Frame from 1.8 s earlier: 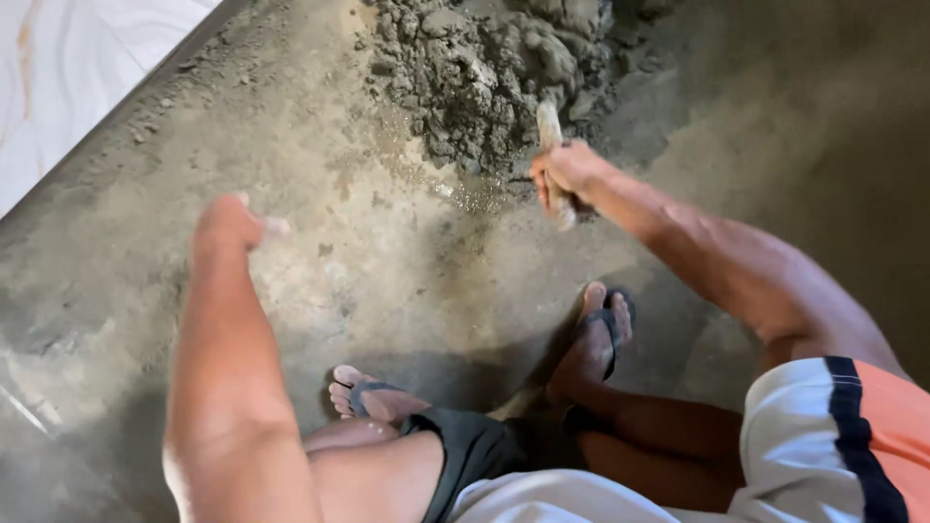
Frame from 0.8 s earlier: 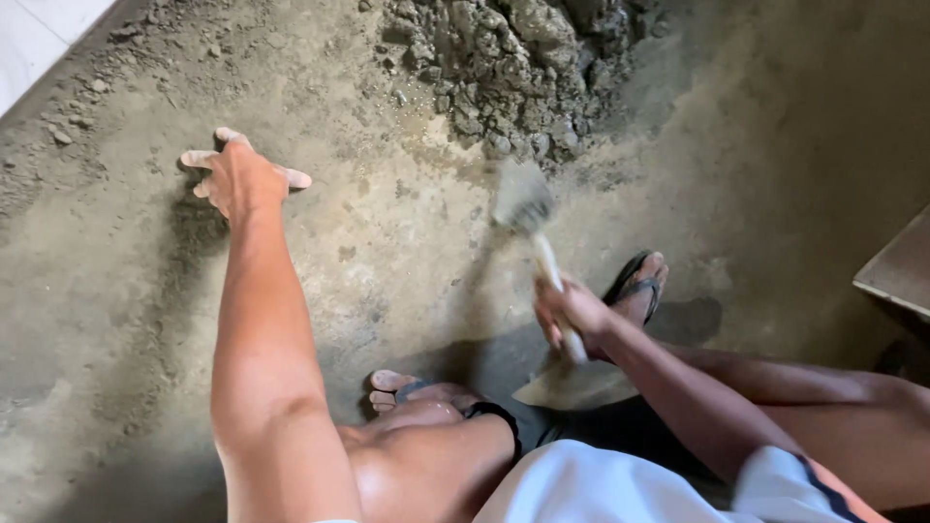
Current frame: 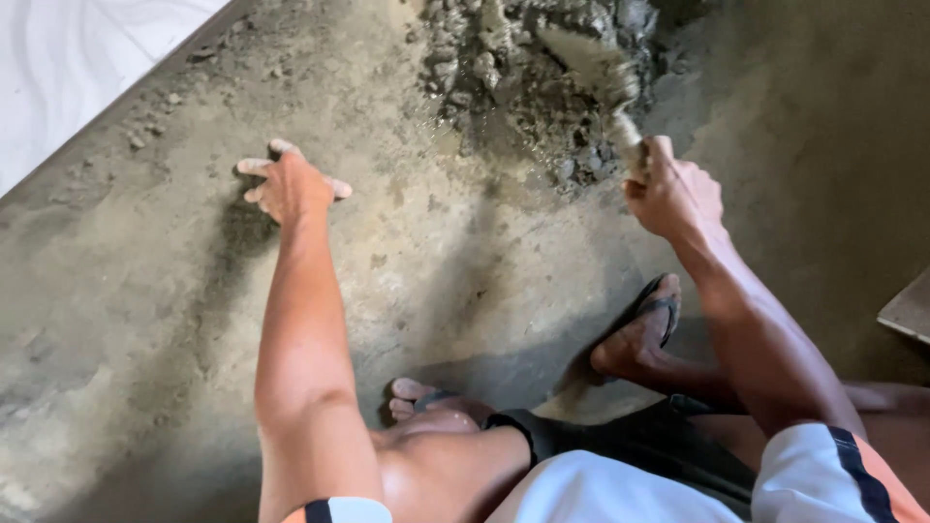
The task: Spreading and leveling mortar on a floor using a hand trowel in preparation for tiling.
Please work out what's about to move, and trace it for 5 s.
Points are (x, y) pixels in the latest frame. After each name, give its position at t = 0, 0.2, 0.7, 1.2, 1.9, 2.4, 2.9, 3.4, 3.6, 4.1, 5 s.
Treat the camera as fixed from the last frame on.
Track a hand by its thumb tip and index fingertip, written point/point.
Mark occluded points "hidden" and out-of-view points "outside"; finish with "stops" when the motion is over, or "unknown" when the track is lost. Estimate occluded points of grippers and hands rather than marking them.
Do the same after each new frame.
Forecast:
hand trowel with wooden handle: (613, 96) (586, 73) (521, 57) (519, 84) (526, 178) (550, 196) (549, 192) (522, 193) (486, 128) (493, 112) (526, 96)
left hand: (330, 178)/(273, 145) (331, 181)/(273, 144) (293, 171)/(272, 147) (315, 185)/(277, 152) (303, 177)/(271, 148) (306, 177)/(275, 148) (305, 177)/(271, 156) (338, 182)/(293, 144) (338, 187)/(292, 148) (320, 188)/(287, 144) (351, 196)/(294, 152)
right hand: (625, 190)/(647, 156) (599, 172)/(619, 163) (529, 131)/(532, 89) (547, 123)/(549, 136) (555, 225)/(554, 189) (569, 244)/(568, 208) (565, 242)/(567, 212) (547, 240)/(541, 199) (498, 194)/(489, 153) (524, 157)/(512, 123) (562, 131)/(551, 104)

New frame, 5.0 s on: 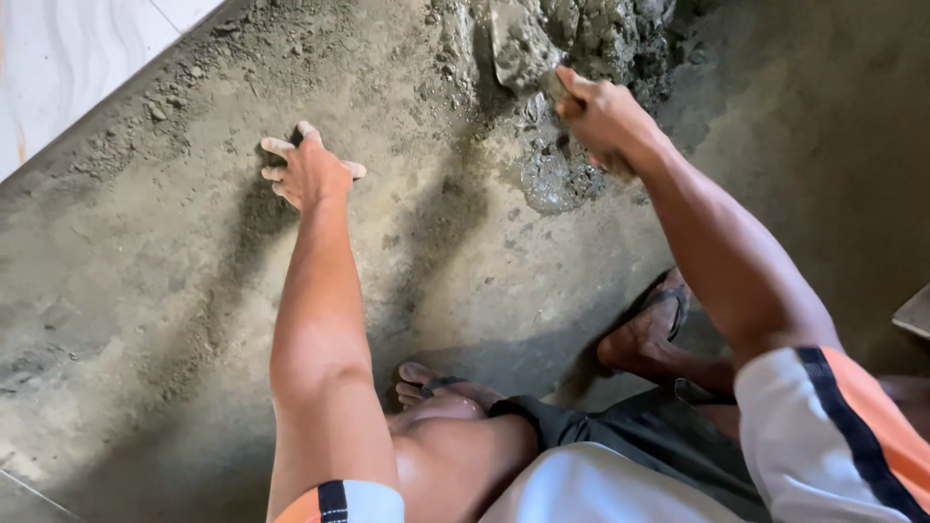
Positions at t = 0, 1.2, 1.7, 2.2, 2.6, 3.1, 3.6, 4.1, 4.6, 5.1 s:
hand trowel with wooden handle: (535, 67) (490, 9) (552, 103) outside (516, 47) (574, 190) (498, 71) (547, 60) (529, 78) (533, 73)
left hand: (356, 170)/(300, 122) (352, 164)/(297, 114) (346, 163)/(298, 125) (355, 160)/(299, 117) (358, 165)/(299, 118) (334, 187)/(282, 152) (343, 188)/(287, 153) (341, 188)/(299, 165) stops
right hand: (571, 103)/(560, 77) (538, 57)/(530, 33) (596, 132)/(580, 85) outside (562, 85)/(541, 41) (607, 241)/(592, 207) (519, 129)/(505, 95) (566, 139)/(569, 81) (528, 168)/(541, 117) (517, 168)/(538, 120)

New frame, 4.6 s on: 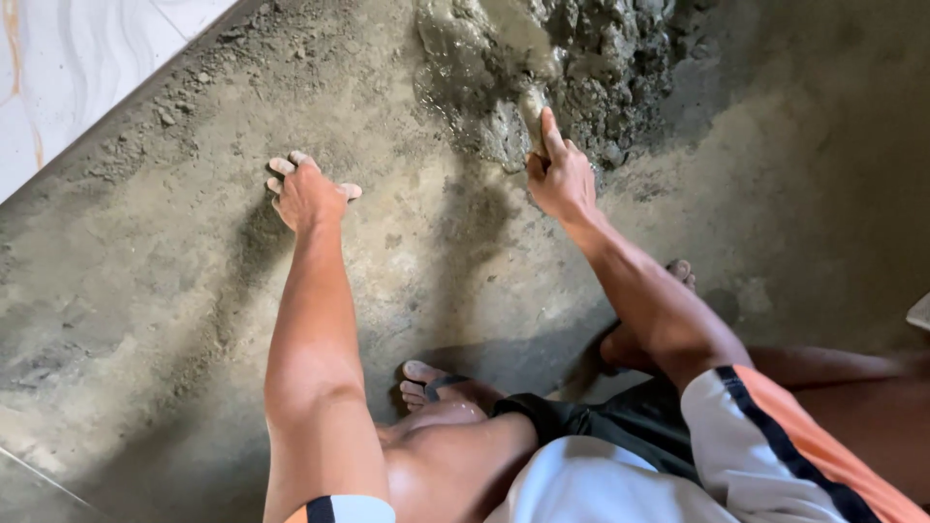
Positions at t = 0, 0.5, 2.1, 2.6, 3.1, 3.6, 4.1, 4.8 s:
hand trowel with wooden handle: (529, 73) (532, 67) outside outside outside outside outside (503, 37)
right hand: (529, 163)/(542, 111) (518, 163)/(538, 115) outside unknown

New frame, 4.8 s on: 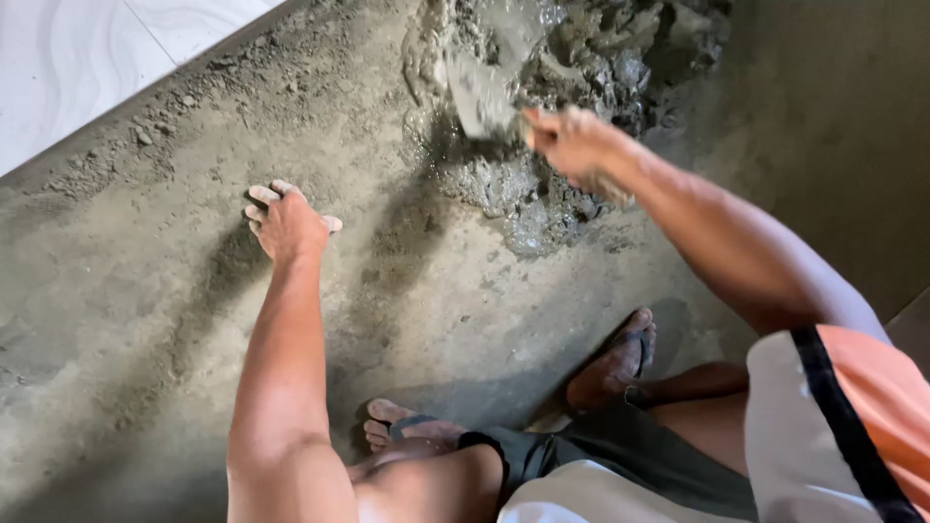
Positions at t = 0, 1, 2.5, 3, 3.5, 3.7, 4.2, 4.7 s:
hand trowel with wooden handle: (497, 110) (486, 146) (512, 207) (453, 167) (489, 140) (440, 109) (568, 53) (551, 22)
right hand: (535, 142)/(526, 119) (501, 179)/(497, 146) (544, 245)/(536, 214) (493, 202)/(480, 174) (534, 192)/(516, 159) (475, 146)/(467, 116) (601, 81)/(627, 59) (585, 25)/(586, 22)

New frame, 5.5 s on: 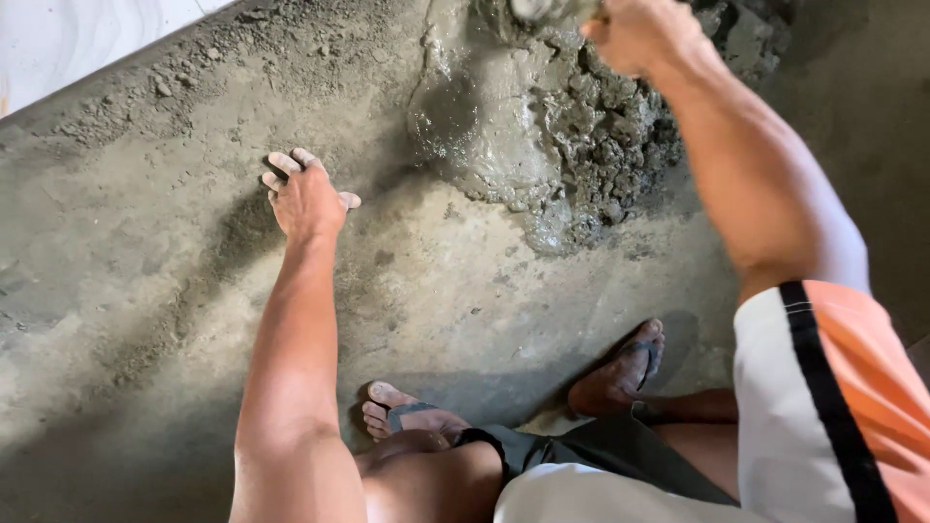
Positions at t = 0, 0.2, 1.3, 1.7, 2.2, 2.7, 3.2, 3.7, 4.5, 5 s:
hand trowel with wooden handle: (559, 9) (541, 42) (556, 51) (547, 13) outside (509, 48) (613, 25) (543, 82) (548, 146) (559, 158)
left hand: (360, 199)/(295, 150) (352, 200)/(294, 151) (360, 201)/(296, 152) (355, 199)/(295, 153) (350, 199)/(305, 167) (358, 200)/(294, 150) (351, 200)/(295, 154) (354, 200)/(295, 152) (349, 200)/(300, 162) (336, 194)/(303, 166)
right hand: (596, 28)/(599, 33) (569, 72)/(586, 84) (604, 97)/(567, 46) (589, 51)/(579, 5) (650, 28)/(648, 22) (542, 90)/(537, 102) (646, 68)/(648, 32) (571, 123)/(568, 145) (577, 196)/(580, 181) (572, 198)/(567, 203)

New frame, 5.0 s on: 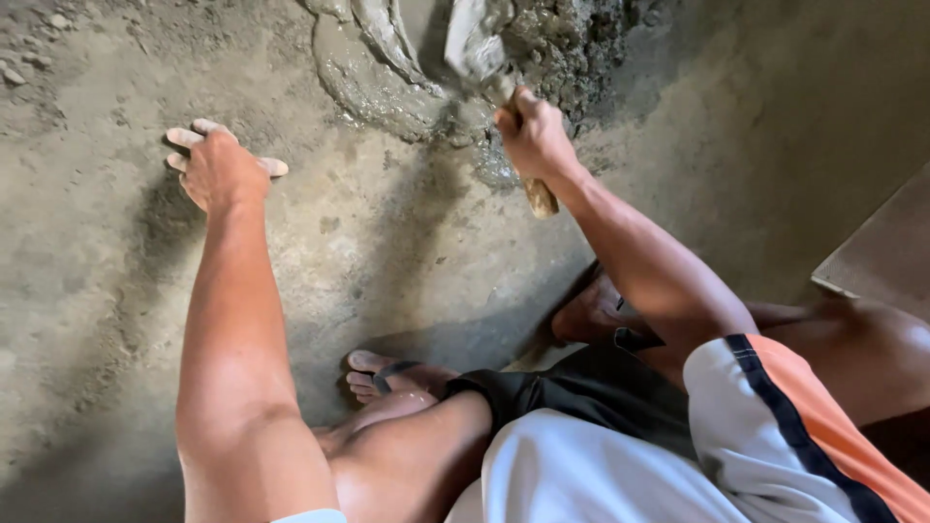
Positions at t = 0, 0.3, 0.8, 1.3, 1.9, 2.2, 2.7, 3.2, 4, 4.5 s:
hand trowel with wooden handle: (488, 73) (492, 151) (500, 114) (598, 116) (504, 135) (540, 118) (526, 101) (602, 51) (540, 143) (588, 57)
left hand: (255, 163)/(210, 138) (260, 165)/(197, 127) (253, 162)/(198, 125) (252, 162)/(210, 138) (263, 166)/(209, 136) (259, 165)/(207, 134) (276, 166)/(191, 123) stops
right hand: (511, 117)/(507, 123) (539, 193)/(537, 168) (525, 161)/(515, 167) (629, 178)/(636, 149) (513, 191)/(518, 195) (586, 166)/(581, 152) (575, 165)/(561, 145) (641, 106)/(649, 95) (619, 176)/(576, 154) (587, 84)/(590, 78)

